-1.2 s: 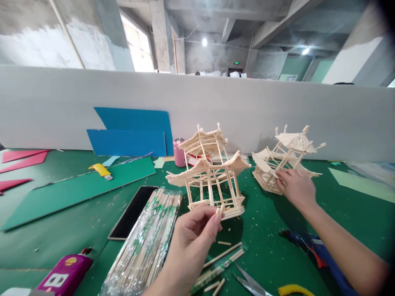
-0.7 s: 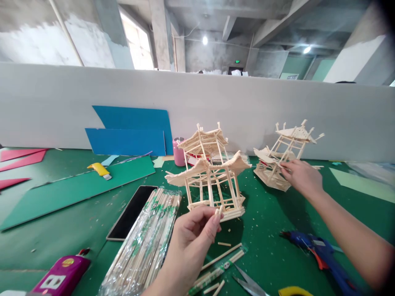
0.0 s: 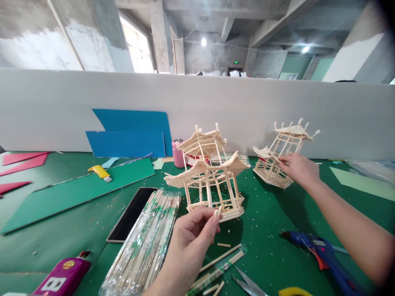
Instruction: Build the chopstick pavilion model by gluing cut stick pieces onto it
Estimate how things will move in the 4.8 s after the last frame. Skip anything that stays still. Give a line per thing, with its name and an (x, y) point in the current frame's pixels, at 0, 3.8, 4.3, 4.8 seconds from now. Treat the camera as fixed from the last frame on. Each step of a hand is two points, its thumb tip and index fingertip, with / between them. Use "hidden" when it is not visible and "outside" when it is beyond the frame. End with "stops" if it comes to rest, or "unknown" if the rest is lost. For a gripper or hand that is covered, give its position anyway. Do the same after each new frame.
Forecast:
left hand: (222, 215)/(224, 224) (215, 234)/(226, 233) (215, 240)/(227, 237) (222, 226)/(230, 236)

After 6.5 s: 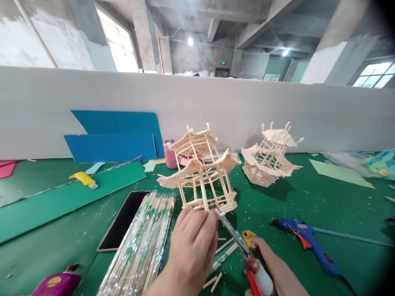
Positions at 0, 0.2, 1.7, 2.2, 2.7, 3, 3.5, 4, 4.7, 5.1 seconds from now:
scissors with red and yellow handles: hidden hidden hidden hidden (268, 276) (252, 257) stops
short cut chopstick piece: hidden hidden hidden (205, 203) (216, 205) (223, 205) (218, 171) (214, 173) stops
short cut chopstick piece: hidden hidden hidden (203, 203) (213, 205) (219, 205) (200, 189) (186, 185) (189, 185) (190, 185)
left hand: (213, 225)/(222, 219) (215, 226)/(222, 222) (214, 229)/(224, 222) (206, 211)/(209, 213) (218, 210)/(219, 217) (224, 209)/(227, 217) (203, 193)/(210, 194) (189, 189)/(195, 187) (193, 191)/(196, 187) (193, 190)/(197, 187)

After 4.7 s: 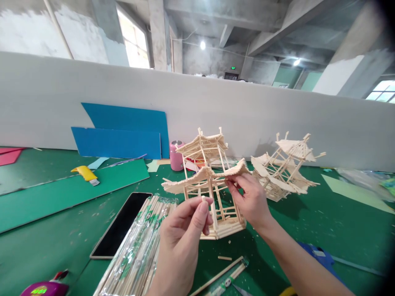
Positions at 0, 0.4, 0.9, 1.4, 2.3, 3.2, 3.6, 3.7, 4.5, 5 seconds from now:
short cut chopstick piece: (227, 183) (227, 182) (227, 183) (231, 184) (261, 287) (262, 283) (254, 290) (249, 290) (239, 270) (240, 289)
short cut chopstick piece: (204, 199) (204, 199) (200, 197) (200, 198) hidden (184, 263) stops
short cut chopstick piece: outside outside outside outside outside outside (234, 294) (236, 293) (243, 292) (234, 288)
left hand: (207, 206)/(210, 200) (207, 205)/(210, 200) (202, 203)/(206, 200) (201, 203)/(211, 206) (202, 279)/(197, 288) outside (237, 274)/(235, 286) (237, 271)/(236, 283) (241, 278)/(237, 285) (233, 267)/(231, 273)
right hand: (229, 183)/(226, 181) (230, 183)/(226, 181) (230, 183)/(225, 180) (235, 186)/(232, 186) (264, 279)/(263, 289) (266, 276)/(264, 287) (258, 278)/outside (252, 280)/outside (247, 273)/(240, 271) (242, 275)/outside

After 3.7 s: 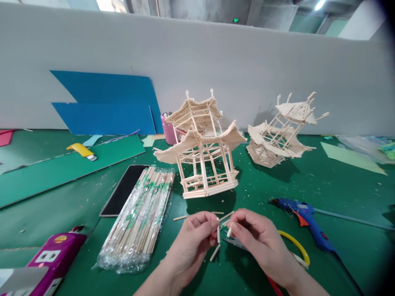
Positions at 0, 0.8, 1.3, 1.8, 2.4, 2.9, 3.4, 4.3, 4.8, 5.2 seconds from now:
short cut chopstick piece: (230, 232) (223, 219) (222, 232) (218, 219) (222, 215) (221, 214) (216, 214) stops
short cut chopstick piece: (218, 234) (224, 234) (217, 231) (216, 232) (219, 223) (211, 209) (210, 209) (214, 222) stops
left hand: (220, 219)/(219, 228) (223, 224)/(220, 229) (217, 217)/(215, 221) (220, 220)/(222, 221) (225, 227)/(231, 233) (215, 217)/(219, 224) (213, 217)/(217, 223) (219, 223)/(221, 232) (220, 226)/(221, 237) (219, 226)/(221, 240)
right hand: (233, 225)/(232, 237) (230, 221)/(223, 220) (224, 223)/(224, 237) (217, 225)/(220, 238) (223, 221)/(224, 230) (227, 216)/(221, 216) (223, 220)/(218, 215) (221, 219)/(215, 210) (216, 221)/(216, 228) (214, 218)/(216, 228)

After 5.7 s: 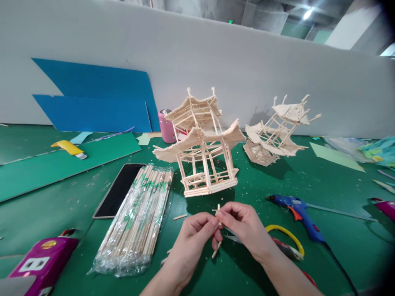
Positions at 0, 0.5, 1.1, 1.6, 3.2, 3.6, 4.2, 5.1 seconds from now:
scissors with red and yellow handles: (272, 246) (272, 246) (272, 246) (272, 246) (263, 249) (272, 243) (260, 237) hidden
short cut chopstick piece: (218, 209) (219, 209) (222, 213) (226, 220) (225, 207) (223, 208) (226, 213) (228, 217)
short cut chopstick piece: (218, 219) (218, 219) (221, 221) (224, 224) (226, 211) (224, 212) (225, 216) (226, 220)
left hand: (221, 218)/(222, 235) (225, 221)/(224, 234) (231, 224)/(228, 232) (235, 226)/(234, 239) (229, 212)/(230, 220) (226, 213)/(228, 219) (228, 219)/(233, 220) (235, 223)/(236, 228)
right hand: (217, 212)/(218, 222) (218, 213)/(220, 225) (222, 216)/(224, 226) (227, 221)/(226, 229) (297, 274)/(274, 241) (280, 271)/(272, 229) (272, 266)/(259, 219) unknown

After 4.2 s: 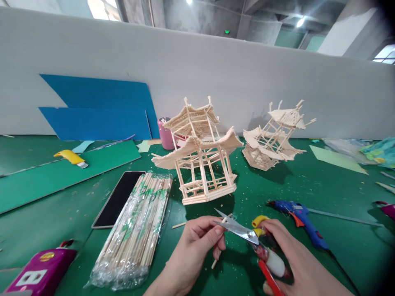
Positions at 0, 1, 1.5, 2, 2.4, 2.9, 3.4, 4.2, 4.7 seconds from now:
scissors with red and yellow handles: (260, 245) hidden hidden (253, 242) (250, 245) stops
left hand: (225, 227)/(231, 228) (232, 231)/(235, 236) (211, 227)/(215, 233) (220, 231)/(227, 230) (215, 232)/(223, 233) (219, 229)/(225, 236) (224, 228)/(230, 236) (227, 227)/(230, 236) (228, 227)/(231, 236)

